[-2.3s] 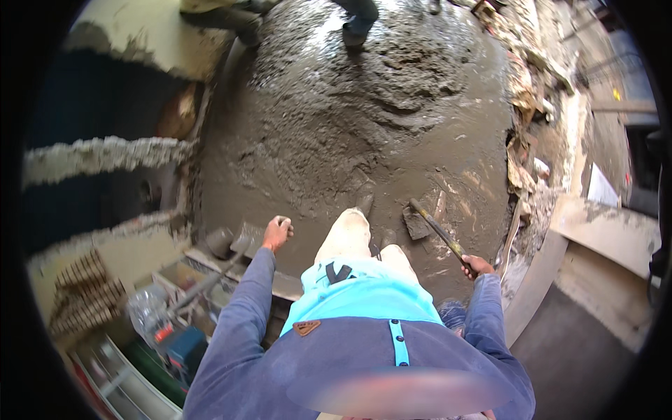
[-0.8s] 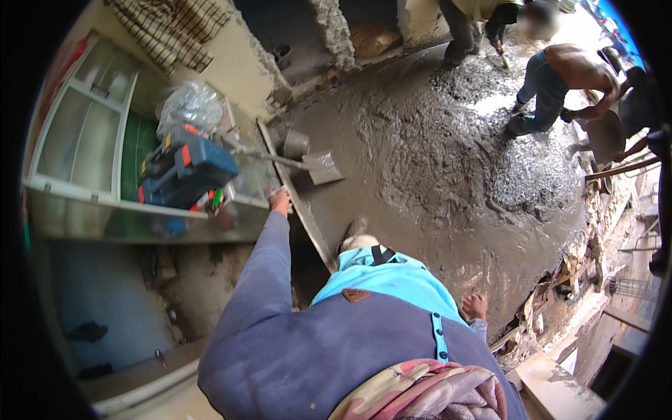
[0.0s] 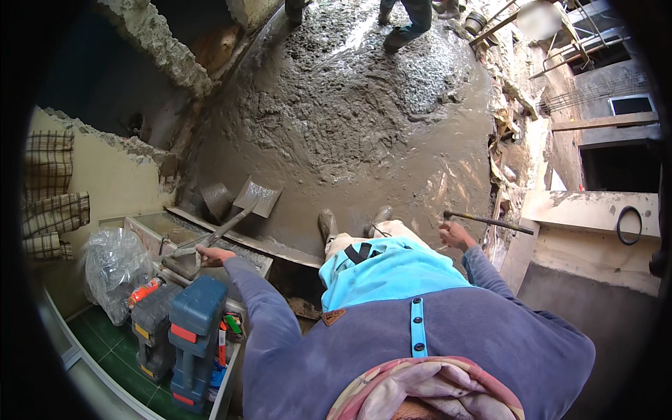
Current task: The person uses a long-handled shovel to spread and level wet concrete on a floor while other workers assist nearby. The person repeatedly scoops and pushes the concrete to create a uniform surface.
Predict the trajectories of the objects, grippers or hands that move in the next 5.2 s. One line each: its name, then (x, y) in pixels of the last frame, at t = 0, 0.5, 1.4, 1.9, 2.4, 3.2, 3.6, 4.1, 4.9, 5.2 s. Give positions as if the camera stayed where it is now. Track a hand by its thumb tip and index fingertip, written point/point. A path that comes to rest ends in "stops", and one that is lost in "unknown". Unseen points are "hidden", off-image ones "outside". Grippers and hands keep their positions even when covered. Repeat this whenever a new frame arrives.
metal shovel with D-handle: (224, 229) (288, 212) (385, 253) (376, 284) (384, 209) (366, 204) (376, 279) (406, 178) (371, 198) (365, 283)
left hand: (197, 245)/(200, 252) (307, 212)/(301, 205) (393, 232)/(391, 237) (379, 286)/(377, 287) (393, 191)/(391, 192) (384, 183)/(380, 188) (380, 276)/(377, 278) (413, 149)/(413, 151) (392, 174)/(388, 176) (371, 273)/(369, 276)
right hand: (439, 231)/(438, 231) (338, 193)/(322, 208) (451, 312)/(450, 311) (411, 358)/(401, 357) (434, 266)/(428, 267) (406, 282)/(403, 282) (395, 364)/(387, 359) (458, 214)/(453, 215) (405, 279)/(398, 277) (407, 376)/(396, 376)

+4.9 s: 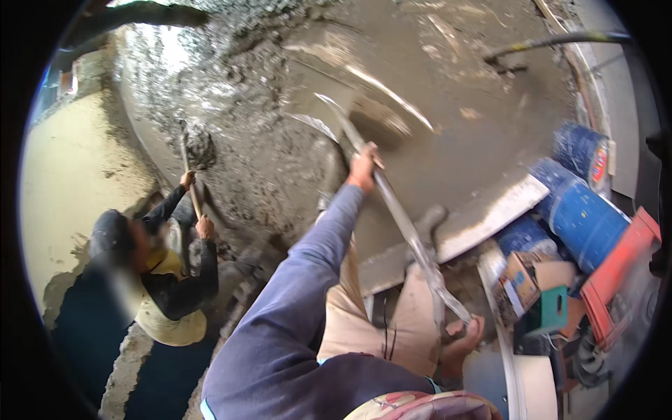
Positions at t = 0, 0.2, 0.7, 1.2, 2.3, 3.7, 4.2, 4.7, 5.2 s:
metal shovel with D-handle: (382, 187) (461, 265) (380, 190) (217, 135) (416, 43) (473, 96) outside (298, 88) (468, 154)
left hand: (367, 141)/(367, 146) (462, 242)/(463, 247) (366, 154)/(368, 158) (204, 77)/(212, 80) (392, 30)/(396, 33) (466, 79)/(466, 82) outside (246, 73)/(249, 78) (464, 132)/(461, 141)
right hand: (472, 321)/(464, 317) (522, 380)/(509, 386) (485, 281)/(476, 287) (239, 264)/(250, 248) (568, 98)/(560, 112) (588, 236)/(577, 246) outside (485, 171)/(493, 163) (587, 291)/(573, 300)

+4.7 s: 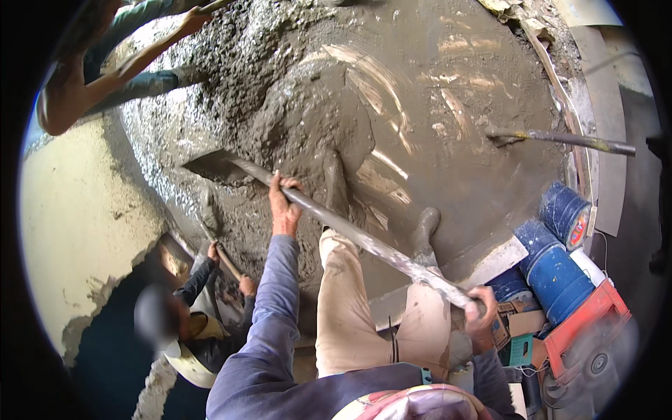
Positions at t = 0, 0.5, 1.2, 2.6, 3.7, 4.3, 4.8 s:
metal shovel with D-handle: (336, 223) (461, 240) (295, 183) (338, 139) (457, 256) (331, 202) (215, 202)
left hand: (273, 172)/(278, 180) (461, 215)/(457, 222) (258, 143)/(259, 154) (311, 113)/(309, 116) (455, 231)/(456, 235) (315, 175)/(316, 177) (177, 166)/(183, 165)
right hand: (467, 303)/(474, 294) (540, 350)/(528, 356) (417, 269)/(426, 262) (472, 165)/(464, 174) (546, 337)/(534, 344) (458, 274)/(451, 272) (297, 271)/(299, 265)

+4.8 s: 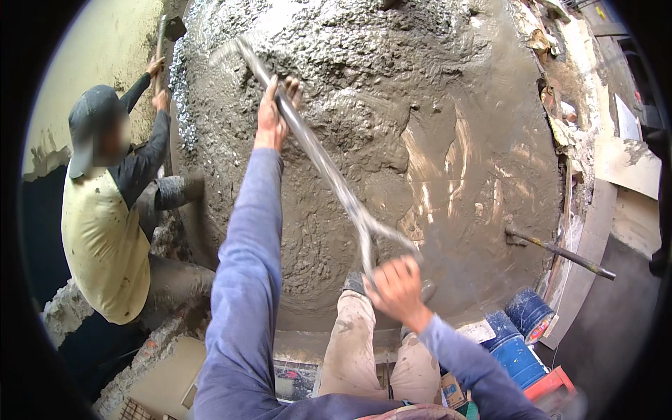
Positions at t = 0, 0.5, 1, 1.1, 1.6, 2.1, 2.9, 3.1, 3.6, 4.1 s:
metal shovel with D-handle: (313, 150) (362, 200) (450, 313) (464, 326) (479, 365) (411, 367) (330, 291) (378, 243) (348, 337) (322, 248)
left hand: (277, 77)/(282, 81) (353, 164)/(338, 160) (433, 249)/(431, 256) (453, 271)/(449, 277) (439, 297)/(442, 305) (363, 339)/(376, 343) (316, 266)/(320, 265) (356, 218)/(364, 216) (338, 328)/(342, 329) (317, 231)/(321, 219)
right hand: (368, 280)/(379, 276) (397, 299)/(399, 297) (457, 405)/(466, 402) (466, 416)/(476, 413) outside/(538, 419) (504, 402)/(503, 390) (373, 327)/(392, 336) (559, 224)/(586, 232) (357, 336)/(369, 333) (299, 214)/(323, 205)

